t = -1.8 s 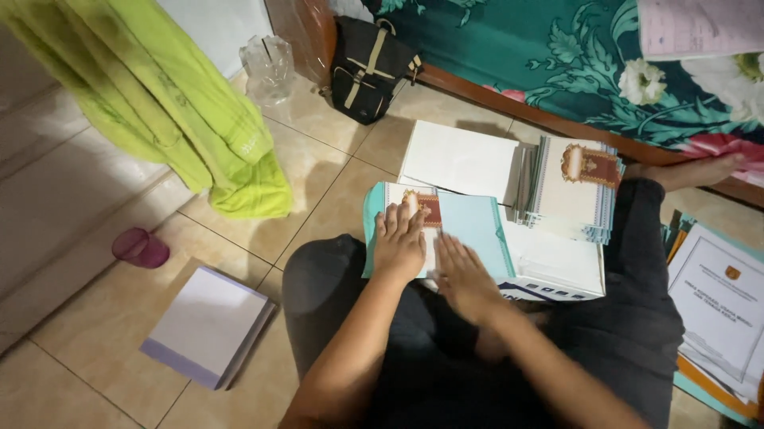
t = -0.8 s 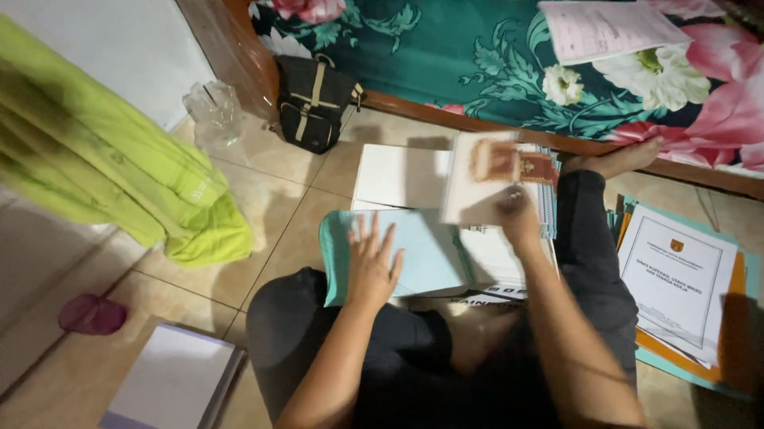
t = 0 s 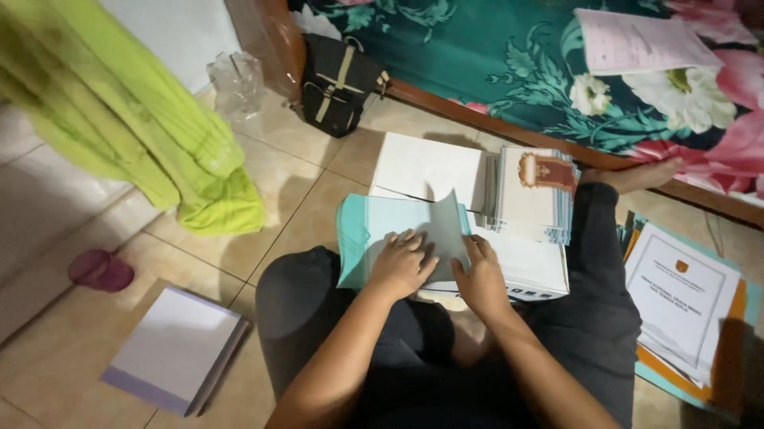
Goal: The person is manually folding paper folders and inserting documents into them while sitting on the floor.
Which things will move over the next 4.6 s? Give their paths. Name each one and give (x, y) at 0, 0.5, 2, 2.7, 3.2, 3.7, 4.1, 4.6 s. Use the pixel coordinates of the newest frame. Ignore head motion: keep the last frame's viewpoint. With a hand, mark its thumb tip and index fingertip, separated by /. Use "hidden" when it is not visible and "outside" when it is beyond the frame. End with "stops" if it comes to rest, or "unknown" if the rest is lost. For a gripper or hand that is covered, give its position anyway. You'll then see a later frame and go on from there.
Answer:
folding card with brown ornament and light blue inside: (424, 238) (401, 229) (392, 232) (411, 223) (373, 233) (372, 232) (380, 235) (529, 175)
left hand: (439, 260)/(432, 249) (400, 237)/(402, 226) (402, 247)/(398, 221) (409, 256)/(412, 249) (389, 235)/(387, 212) (388, 238)/(384, 216) (388, 249)/(382, 206) (431, 259)/(429, 230)
right hand: (452, 258)/(465, 237) (430, 260)/(421, 256) (416, 230)/(422, 225) (428, 224)/(422, 230) (405, 260)/(401, 242) (397, 269)/(399, 235) (398, 246)/(411, 233) (536, 199)/(550, 180)

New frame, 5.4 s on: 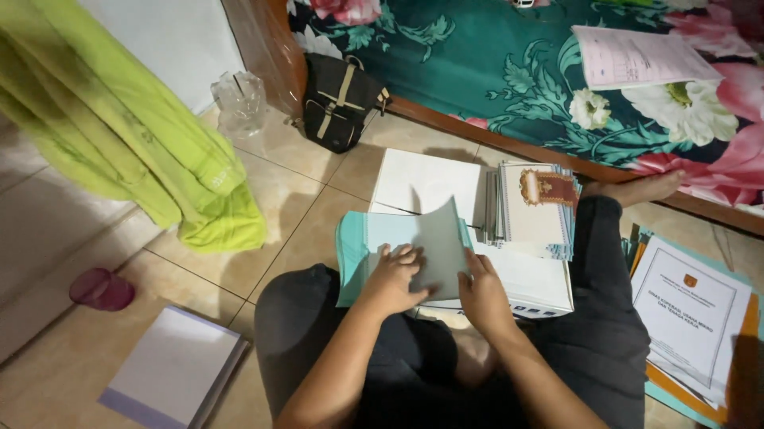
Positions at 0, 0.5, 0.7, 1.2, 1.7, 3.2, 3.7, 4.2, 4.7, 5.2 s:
folding card with brown ornament and light blue inside: (420, 251) (413, 255) (412, 256) (392, 251) (390, 256) (398, 244) (382, 250) (385, 256) (386, 251) (539, 206)
left hand: (429, 290)/(423, 267) (419, 277)/(421, 274) (420, 277)/(423, 269) (373, 239)/(381, 230) (403, 264)/(399, 242) (416, 267)/(406, 251) (398, 256)/(397, 237) (399, 258)/(391, 238) (391, 273)/(391, 228) (437, 301)/(431, 269)
right hand: (462, 272)/(468, 253) (475, 271)/(476, 252) (465, 279)/(473, 262) (419, 298)/(419, 275) (407, 242)/(409, 220) (425, 245)/(419, 255) (396, 263)/(400, 241) (412, 313)/(418, 277) (404, 263)/(415, 255) (555, 225)/(577, 212)

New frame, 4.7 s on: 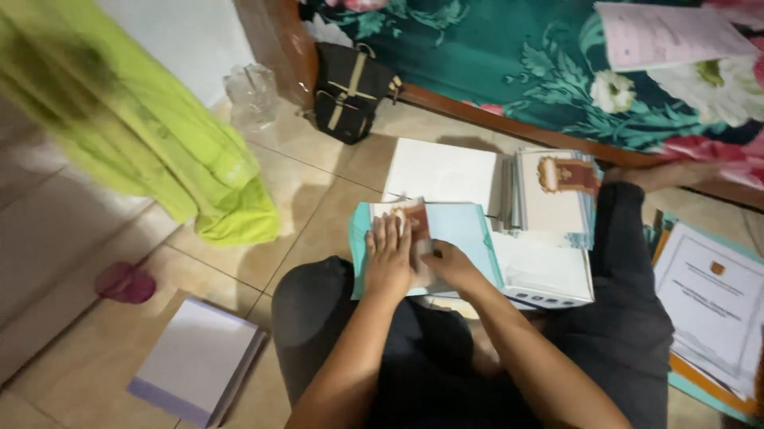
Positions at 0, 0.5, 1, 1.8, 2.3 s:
folding card with brown ornament and light blue inside: (402, 243) (561, 196) (548, 195) stops
folding card with brown ornament and light blue inside: (457, 234) (457, 234) (431, 250) (388, 249) (385, 247)
left hand: (406, 265)/(407, 220) (454, 293)/(448, 261) (449, 281)/(445, 260) (421, 259)/(418, 236) (411, 249)/(409, 230)
right hand: (420, 255)/(431, 246) (576, 216)/(600, 202) (477, 266)/(494, 248) (428, 265)/(427, 246) (421, 284)/(427, 255)

